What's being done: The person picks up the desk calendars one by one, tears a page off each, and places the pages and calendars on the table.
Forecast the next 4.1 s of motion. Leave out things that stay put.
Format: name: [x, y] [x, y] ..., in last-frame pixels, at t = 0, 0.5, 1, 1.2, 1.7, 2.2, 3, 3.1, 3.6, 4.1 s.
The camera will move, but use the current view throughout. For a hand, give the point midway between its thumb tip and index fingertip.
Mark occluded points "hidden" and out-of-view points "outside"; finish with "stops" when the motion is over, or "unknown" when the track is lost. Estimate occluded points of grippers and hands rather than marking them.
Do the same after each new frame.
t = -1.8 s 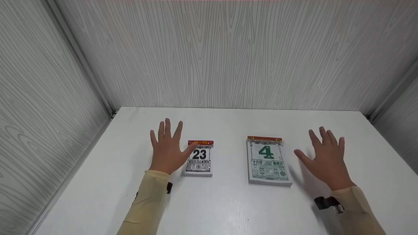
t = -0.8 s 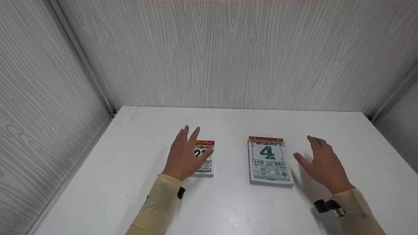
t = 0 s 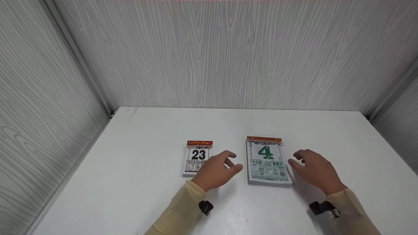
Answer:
large green-print tear-off calendar: [268, 161] [268, 161] [268, 161] [268, 161] [267, 160] [267, 160] [267, 160] [267, 160] [265, 167] [264, 176]
left hand: [236, 158] [246, 167] [247, 172] [247, 173] [246, 173] [247, 173] [247, 174] [246, 175] [247, 182] [243, 191]
right hand: [287, 156] [284, 162] [282, 164] [282, 165] [281, 165] [281, 165] [282, 166] [282, 166] [281, 173] [281, 181]

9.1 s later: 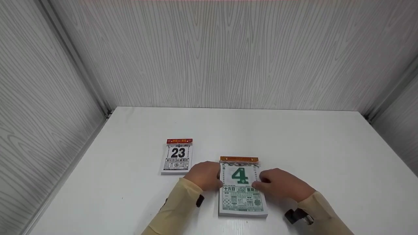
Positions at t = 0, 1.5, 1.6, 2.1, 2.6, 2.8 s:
large green-print tear-off calendar: [241, 185] [234, 183] [234, 183] [233, 183] [234, 177] [234, 172]
left hand: [219, 181] [212, 171] [212, 171] [212, 173] [212, 166] [214, 160]
right hand: [255, 184] [247, 173] [247, 172] [246, 171] [247, 163] [248, 158]

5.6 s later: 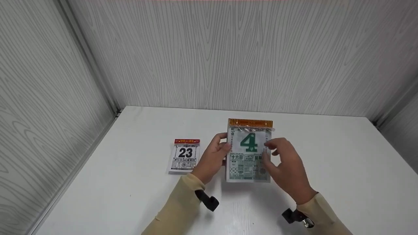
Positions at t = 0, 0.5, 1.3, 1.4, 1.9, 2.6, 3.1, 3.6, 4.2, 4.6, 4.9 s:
right hand: [262, 146] [246, 159] [244, 160] [243, 161] [240, 165] [238, 164] [238, 165] [239, 167] [240, 170] [245, 171] [245, 171]

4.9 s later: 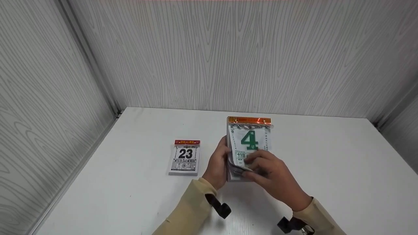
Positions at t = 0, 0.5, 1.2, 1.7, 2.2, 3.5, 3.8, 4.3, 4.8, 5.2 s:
thin calendar page with a green 4: [250, 150] [252, 150] [251, 150] [252, 149] [256, 148] [266, 147] [269, 145] [271, 140] [271, 138] [273, 136]
left hand: [230, 137] [234, 136] [234, 135] [233, 134] [235, 136] [237, 138] stops
right hand: [244, 172] [244, 167] [243, 167] [241, 159] [248, 154] [268, 143] [270, 138] [274, 129] [271, 128] [277, 123]

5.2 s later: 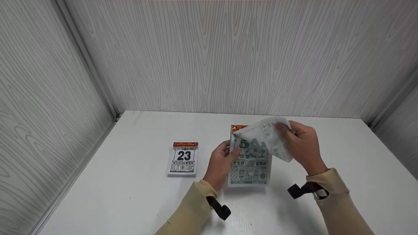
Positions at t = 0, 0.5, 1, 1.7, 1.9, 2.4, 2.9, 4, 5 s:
thin calendar page with a green 4: [269, 136] [270, 136] [271, 137] [272, 137] [273, 139] [264, 153] [273, 150] [277, 143] [279, 143]
right hand: [272, 124] [274, 120] [276, 120] [277, 120] [275, 122] [255, 147] [267, 136] [279, 125] [282, 124]

